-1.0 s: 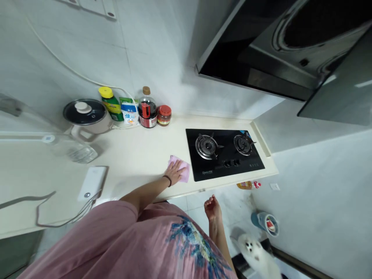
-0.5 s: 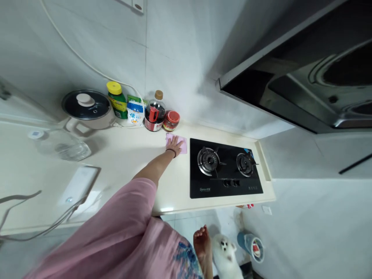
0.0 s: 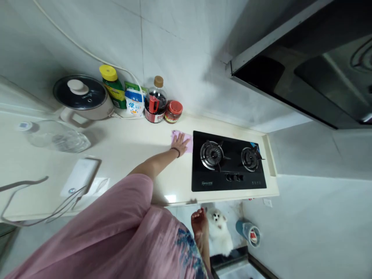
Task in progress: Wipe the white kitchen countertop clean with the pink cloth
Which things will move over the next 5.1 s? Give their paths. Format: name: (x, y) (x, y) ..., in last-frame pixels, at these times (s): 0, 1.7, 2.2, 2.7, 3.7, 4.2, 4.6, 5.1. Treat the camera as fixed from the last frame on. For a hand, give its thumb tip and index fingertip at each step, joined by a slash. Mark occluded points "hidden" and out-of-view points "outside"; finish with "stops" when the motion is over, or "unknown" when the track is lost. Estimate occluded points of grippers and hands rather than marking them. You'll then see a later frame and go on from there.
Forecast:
pink cloth: (182, 142) (117, 130) (177, 166) (142, 175) (203, 193) (142, 173) (171, 192) (218, 196)
left hand: (187, 148)/(188, 140) (137, 137)/(132, 130) (182, 174)/(183, 164) (149, 182)/(148, 170) (201, 205)/(210, 199) (146, 181)/(149, 171) (168, 197)/(174, 193) (213, 203)/(222, 202)
right hand: (200, 208)/(201, 212) (188, 192)/(190, 193) (197, 209)/(199, 210) (194, 215)/(196, 216) (207, 242)/(207, 245) (197, 215)/(198, 217) (201, 223)/(201, 225) (205, 258)/(205, 261)

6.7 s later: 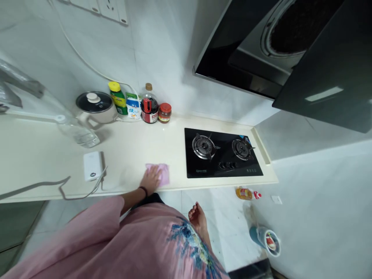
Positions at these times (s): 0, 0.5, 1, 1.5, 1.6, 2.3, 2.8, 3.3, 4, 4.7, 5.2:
pink cloth: (158, 174) (183, 148) (182, 130) (176, 141) (178, 150) (147, 175) (147, 160) (134, 131) (132, 152) (141, 168) (152, 172)
left hand: (158, 179)/(161, 170) (183, 152)/(188, 148) (184, 133)/(185, 127) (179, 146)/(179, 139) (180, 155)/(181, 147) (151, 181)/(152, 170) (151, 166)/(150, 156) (138, 136)/(136, 129) (138, 157)/(136, 148) (144, 175)/(146, 164) unknown

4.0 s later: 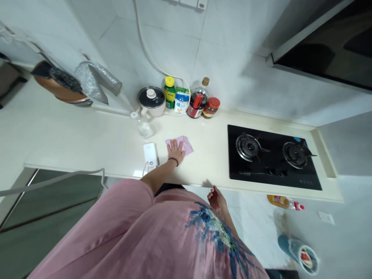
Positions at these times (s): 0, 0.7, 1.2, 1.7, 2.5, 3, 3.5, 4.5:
pink cloth: (180, 146) (187, 163) (197, 168) (208, 174) (193, 141) (208, 173) (185, 160) (220, 178)
left hand: (184, 151)/(181, 142) (189, 169)/(190, 159) unknown
right hand: (212, 187)/(214, 189) (217, 191)/(218, 193) (223, 211)/(223, 215) (219, 194)/(220, 198) (222, 200)/(223, 202) (219, 196)/(219, 197) (193, 172)/(197, 167) (215, 178)/(215, 175)

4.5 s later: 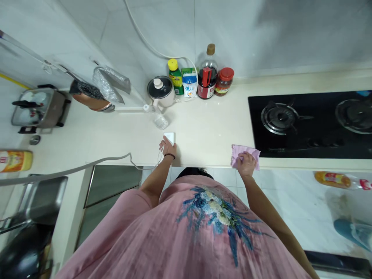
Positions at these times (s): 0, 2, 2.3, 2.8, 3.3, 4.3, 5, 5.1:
pink cloth: (245, 157) (223, 153) (223, 154) (224, 154) (224, 154) (188, 137) (175, 117) (187, 121)
white power bank: (169, 141) (130, 143) stops
clear plastic bottle with white cap: (156, 117) (171, 128) (174, 135) (170, 119) (192, 99) (195, 95) stops
left hand: (174, 144)/(164, 137) (163, 140)/(162, 129) (166, 144)/(169, 134) (174, 130)/(170, 117) (196, 110)/(191, 97) (190, 144)/(195, 136) (182, 118)/(180, 112) (191, 123)/(190, 117)
right hand: (239, 157)/(239, 155) (213, 154)/(222, 148) (213, 154)/(222, 148) (214, 155)/(223, 149) (214, 155)/(223, 149) (208, 148)/(218, 142) (211, 156)/(222, 151) (211, 156)/(222, 151)

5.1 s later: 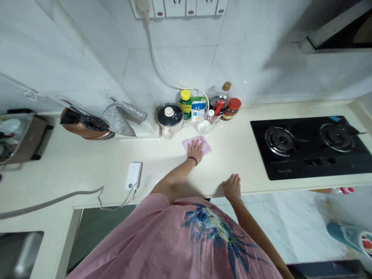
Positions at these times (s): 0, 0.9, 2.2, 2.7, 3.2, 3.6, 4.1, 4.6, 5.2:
pink cloth: (197, 146) (161, 150) (201, 174) (153, 177) (161, 180) (190, 180) (223, 179) (221, 175) (190, 138)
left hand: (202, 148)/(199, 142) (170, 149)/(167, 145) (206, 185)/(209, 174) (158, 182)/(155, 172) (166, 188)/(166, 176) (196, 189)/(197, 177) (201, 174)/(202, 165) (162, 183)/(159, 175) (162, 183)/(161, 176)
right hand: (225, 182)/(233, 176) (224, 182)/(234, 174) (224, 183)/(233, 173) (224, 182)/(234, 174) (223, 183)/(233, 173) (226, 183)/(231, 175) (227, 181)/(227, 169) (214, 182)/(215, 170) (184, 143)/(186, 133)

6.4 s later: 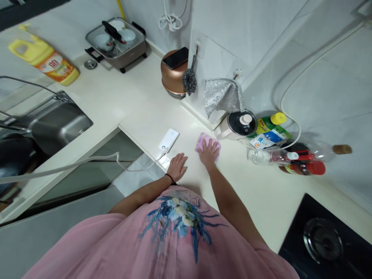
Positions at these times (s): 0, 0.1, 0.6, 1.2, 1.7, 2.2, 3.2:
pink cloth: (208, 146) (197, 155) (233, 192) (208, 175) (247, 231) (261, 243) (272, 175)
left hand: (185, 167)/(186, 158) (186, 168)/(186, 156) (186, 168)/(188, 158) (186, 168)/(188, 158) (188, 172)/(188, 161) stops
right hand: (199, 149)/(204, 140) (189, 159)/(191, 149) (224, 192)/(230, 185) (198, 177)/(205, 167) (237, 229)/(244, 222) (251, 238)/(262, 237) (262, 173)/(270, 167)

